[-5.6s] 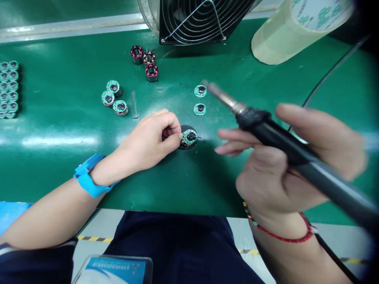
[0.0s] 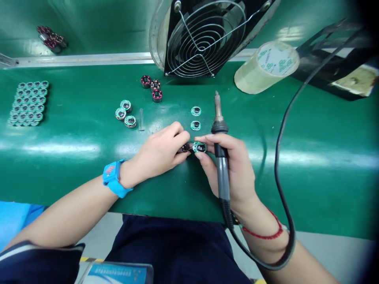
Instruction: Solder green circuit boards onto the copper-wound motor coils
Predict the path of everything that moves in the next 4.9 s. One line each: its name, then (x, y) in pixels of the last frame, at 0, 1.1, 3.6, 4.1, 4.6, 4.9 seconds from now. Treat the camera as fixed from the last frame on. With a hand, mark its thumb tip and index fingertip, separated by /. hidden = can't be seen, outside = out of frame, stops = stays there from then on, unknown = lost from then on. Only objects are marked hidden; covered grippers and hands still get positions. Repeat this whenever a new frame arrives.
soldering iron: (221, 154) (210, 161) hidden hidden hidden (215, 130)
motor coil with green board: (195, 148) (189, 151) (138, 120) stops
bunch of copper-wound coils: (52, 39) (52, 39) (74, 44) (118, 95) stops
pink copper-wound coil: hidden hidden hidden (120, 5) outside (133, 54)
left hand: (186, 151)/(183, 150) (190, 145)/(203, 151) (87, 49)/(91, 54) (127, 68)/(131, 65) outside (139, 61)/(141, 59)
right hand: (197, 156)/(206, 139) (190, 157)/(188, 144) unknown

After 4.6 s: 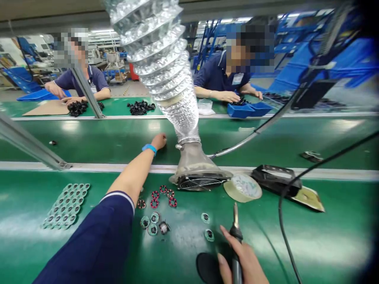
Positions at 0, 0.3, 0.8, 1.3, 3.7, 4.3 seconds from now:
soldering iron: hidden (235, 251) (243, 266) outside (245, 262) outside
pink copper-wound coil: (165, 140) (160, 170) hidden hidden hidden hidden
pink copper-wound coil: (52, 143) (52, 143) hidden hidden (75, 199) (160, 225)
left hand: (174, 139)/(173, 136) (162, 171)/(162, 168) (147, 188)/(146, 184) (149, 189)/(147, 183) (97, 204)/(101, 202) (161, 235)/(159, 212)

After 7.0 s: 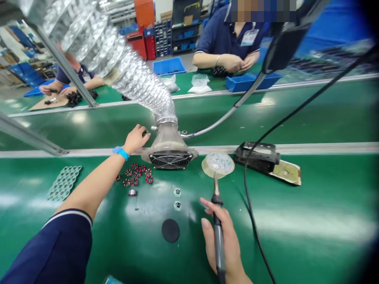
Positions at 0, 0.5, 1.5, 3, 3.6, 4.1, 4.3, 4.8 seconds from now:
soldering iron: (217, 221) (217, 219) (190, 259) (182, 260) (185, 258) (187, 252) (182, 240) (214, 235)
bunch of coils with green boards: (144, 133) (151, 131) (110, 166) stops
pink copper-wound coil: (133, 192) (133, 192) (176, 248) (170, 247) (173, 242) (176, 237) (174, 229) (172, 227)
left hand: (150, 134)/(148, 133) (150, 132)/(149, 128) (174, 254)/(169, 241) (163, 235)/(157, 242) (163, 237)/(157, 243) (154, 216)/(151, 222) (151, 209)/(148, 215) (177, 208)/(182, 205)
right hand: (204, 217)/(204, 203) (204, 216)/(203, 201) (176, 256)/(166, 244) (170, 257)/(166, 240) (171, 252)/(167, 238) (173, 247)/(169, 232) (173, 238)/(169, 223) (199, 229)/(200, 214)

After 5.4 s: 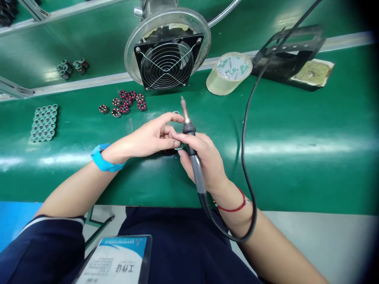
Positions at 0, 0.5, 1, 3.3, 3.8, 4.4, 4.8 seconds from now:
soldering iron: (194, 154) (195, 155) (188, 149) hidden hidden (196, 154) (181, 151)
round green circuit board: (180, 146) (176, 149) (169, 150) stops
left hand: (180, 143)/(186, 125) (170, 149)/(173, 131) (166, 152)/(169, 147) (163, 148)/(162, 151) stops
right hand: (180, 151)/(176, 136) (178, 155)/(181, 139) (172, 156)/(175, 134) unknown

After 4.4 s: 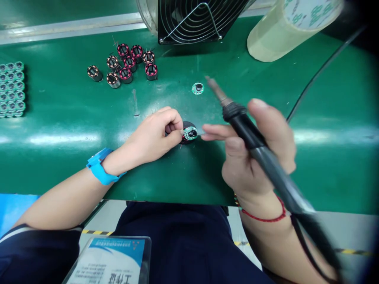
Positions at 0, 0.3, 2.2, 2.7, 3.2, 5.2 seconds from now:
soldering iron: (256, 146) (211, 138) (278, 161) (274, 146) (203, 144) hidden
left hand: (176, 132)/(178, 135) (175, 133)/(177, 137) (172, 131)/(175, 136) (173, 131)/(176, 136) (167, 135)/(173, 134) (170, 133)/(173, 138)
right hand: (230, 138)/(251, 100) (192, 140)/(189, 115) (245, 158)/(232, 142) (234, 142)/(248, 105) (186, 143)/(183, 124) unknown

